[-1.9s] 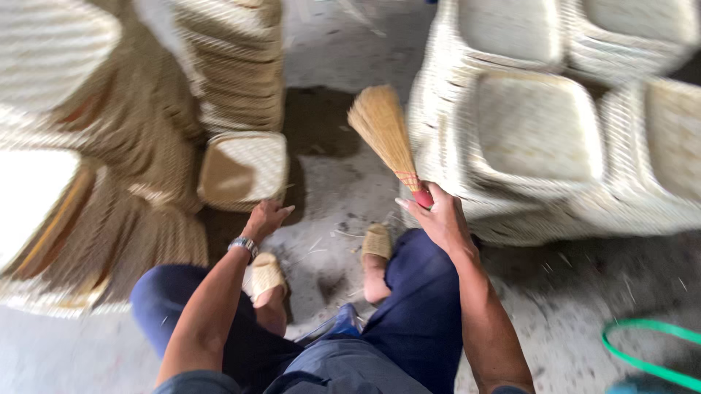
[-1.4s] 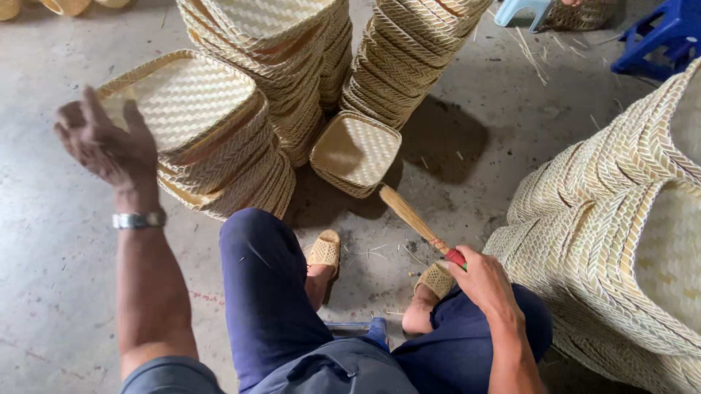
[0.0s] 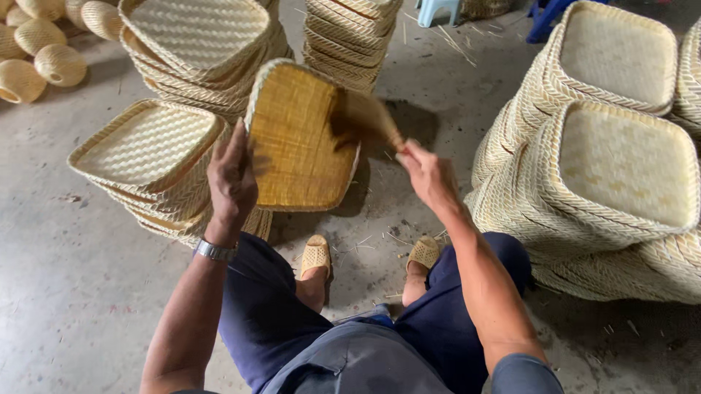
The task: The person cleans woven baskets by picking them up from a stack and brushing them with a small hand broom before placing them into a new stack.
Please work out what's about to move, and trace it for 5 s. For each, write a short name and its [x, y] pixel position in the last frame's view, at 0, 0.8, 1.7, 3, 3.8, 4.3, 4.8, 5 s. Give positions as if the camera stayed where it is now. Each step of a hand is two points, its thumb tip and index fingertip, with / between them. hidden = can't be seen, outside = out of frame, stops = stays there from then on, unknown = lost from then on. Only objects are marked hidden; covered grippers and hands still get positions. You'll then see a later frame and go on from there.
small straw hand broom with red handle: [375, 123] [330, 167] [459, 131] [385, 155] [455, 133] [468, 150] [604, 134] [679, 145]
square woven bamboo basket: [300, 137] [370, 154] [382, 194] [368, 175] [353, 158] [366, 143] [478, 132] [523, 131]
left hand: [243, 149]/[236, 119] [330, 158]/[331, 148] [330, 169]/[334, 156] [348, 181]/[351, 166] [317, 156]/[320, 137] [369, 180]/[368, 162] [478, 224]/[507, 200] [506, 193]/[501, 140]
right hand: [401, 153]/[402, 138] [371, 213]/[365, 204] [448, 188]/[453, 177] [409, 203]/[402, 195] [462, 182]/[461, 182] [439, 216]/[437, 207] [545, 193]/[544, 204] [602, 192]/[602, 201]

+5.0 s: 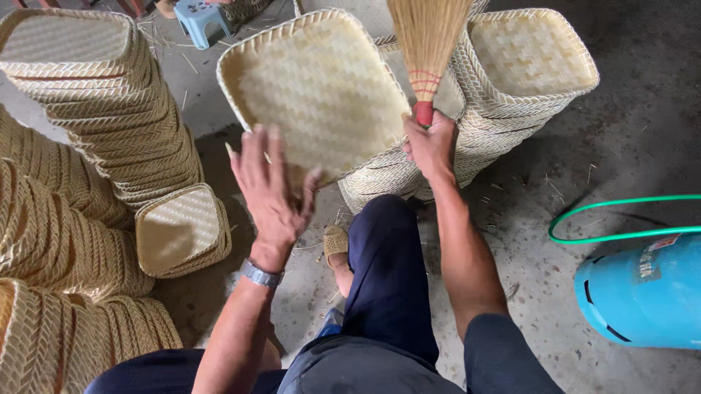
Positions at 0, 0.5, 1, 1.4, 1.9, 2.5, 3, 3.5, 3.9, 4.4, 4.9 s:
small straw hand broom with red handle: [425, 46] [470, 21] [458, 36] [458, 36] [295, 140] [250, 193] [259, 207] [244, 203] [163, 173] [209, 176] [257, 169]
square woven bamboo basket: [314, 98] [399, 65] [406, 83] [404, 86] [395, 75] stops
square woven bamboo basket: outside outside outside outside outside outside outside outside [13, 253] [146, 207] [165, 208]
left hand: [317, 169]/[274, 129] [356, 99]/[346, 93] [364, 109]/[356, 110] [368, 106]/[353, 117] [236, 200]/[229, 195] outside outside outside [12, 280]/outside [122, 229]/[101, 215] [142, 229]/[129, 212]
right hand: [403, 114]/[408, 120] [468, 80]/[479, 80] [469, 95]/[477, 96] [465, 98]/[478, 98] [335, 181]/[352, 185] [293, 221]/[307, 210] [300, 228]/[313, 214] [277, 228]/[282, 208] [219, 190]/[212, 175] [250, 201]/[248, 187] [283, 187]/[284, 186]

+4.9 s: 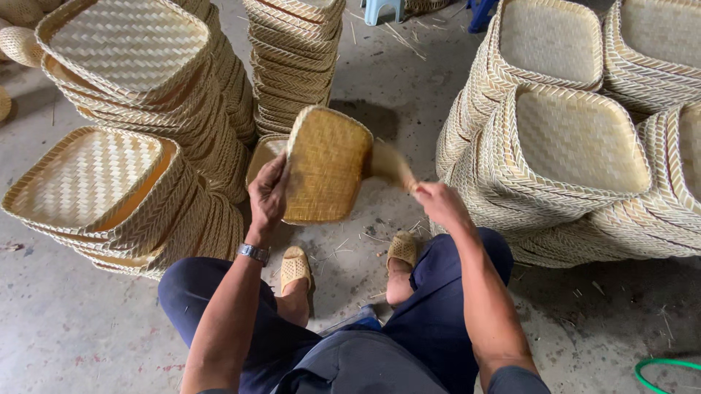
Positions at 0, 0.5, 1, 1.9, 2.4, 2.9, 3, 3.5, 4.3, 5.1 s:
small straw hand broom with red handle: [392, 166] [440, 128] [414, 143] [384, 153] [333, 181] [426, 120] [411, 133] [398, 143] [497, 110] [690, 128]
square woven bamboo basket: [325, 165] [344, 206] [356, 215] [338, 194] [335, 180] [321, 173] [324, 166] [322, 176] [405, 139] [572, 125]
left hand: [286, 171]/[284, 153] [303, 186]/[305, 171] [351, 193]/[339, 177] [320, 203]/[324, 194] [307, 195]/[310, 188] [278, 187]/[282, 174] [281, 185]/[281, 172] [286, 195]/[288, 184] [414, 216]/[432, 189] [507, 141]/[502, 124]
right hand: [407, 193]/[405, 192] [423, 191]/[431, 182] [398, 206]/[406, 193] [424, 202]/[425, 184] [377, 213]/[366, 203] [436, 183]/[437, 167] [417, 190]/[418, 181] [410, 208]/[419, 189] [466, 178]/[466, 189] [641, 172]/[641, 182]

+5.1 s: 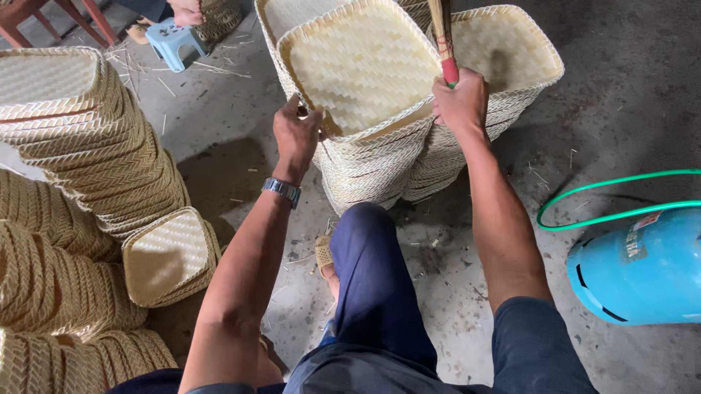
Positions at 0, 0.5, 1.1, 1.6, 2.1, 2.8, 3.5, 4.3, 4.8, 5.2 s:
small straw hand broom with red handle: [442, 24] [438, 38] [438, 40] [445, 38] [448, 35] [243, 220] [249, 231] [256, 229] [246, 214] [173, 181]
square woven bamboo basket: [361, 68] [378, 80] [378, 85] [381, 82] [367, 80] stops
square woven bamboo basket: outside outside outside outside outside outside outside outside outside [33, 260]
left hand: [320, 110]/[309, 97] [337, 109]/[325, 104] [339, 109]/[332, 111] [372, 149]/[323, 100] [352, 160]/[307, 119] [158, 312]/[149, 294] [58, 380]/[57, 365] [71, 376]/[75, 360] [74, 339]/[72, 327] [5, 332]/outside
right hand: [434, 79]/[439, 86] [442, 95]/[444, 102] [440, 98]/[442, 103] [439, 95]/[443, 99] [432, 104]/[437, 108] [294, 238]/[301, 228] [295, 244]/[301, 230] [301, 242]/[306, 228] [292, 237]/[295, 219] [246, 224]/[237, 199]

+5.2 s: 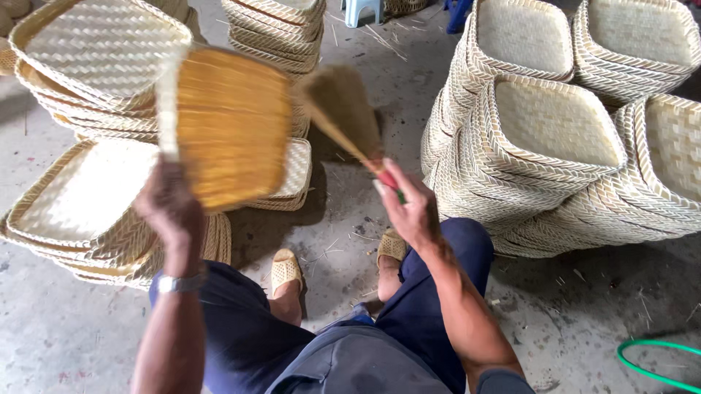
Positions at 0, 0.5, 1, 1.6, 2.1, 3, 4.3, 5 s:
small straw hand broom with red handle: [348, 123] [306, 152] [339, 114] [379, 97] [405, 124] [372, 150] [394, 116] [457, 84]
square woven bamboo basket: [225, 127] [303, 147] [331, 152] [338, 177] [345, 194] [316, 172] [344, 156] [399, 122]
left hand: [176, 168]/[176, 157] [263, 171]/[262, 157] [280, 167]/[278, 156] [280, 176]/[285, 170] [323, 176]/[314, 167] [288, 189]/[290, 171] [353, 222]/[368, 198] [349, 146]/[352, 153]
right hand: [379, 187]/[384, 163] [352, 195]/[344, 182] [373, 166]/[366, 161] [394, 162]/[402, 150] [387, 192]/[394, 185] [390, 190]/[386, 188] [412, 172]/[421, 179] [473, 149]/[481, 155]

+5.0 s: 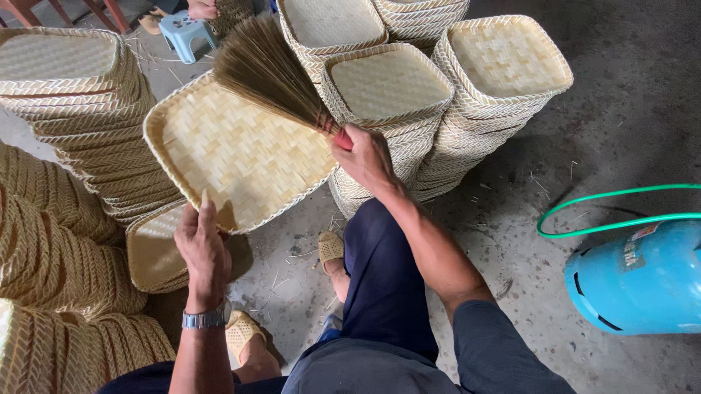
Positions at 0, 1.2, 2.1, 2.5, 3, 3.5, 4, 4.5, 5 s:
small straw hand broom with red handle: [285, 88] [436, 42] [352, 109] [245, 221] [251, 248] [258, 249] [264, 248] [200, 229] [190, 275]
square woven bamboo basket: [243, 151] [391, 78] [385, 80] stops
square woven bamboo basket: outside outside outside outside outside outside outside outside [130, 243]
left hand: [206, 198]/[216, 201] [349, 107]/[339, 107] [244, 201]/[234, 191] outside outside outside outside outside [77, 308]/[53, 288]
right hand: [334, 141]/[344, 143] [453, 90]/[459, 91] [370, 170]/[378, 174] [288, 246]/[303, 234] [292, 261]/[310, 247] [299, 258]/[312, 244] [308, 255]/[317, 241] [261, 250]/[251, 230] [237, 256]/[232, 252]

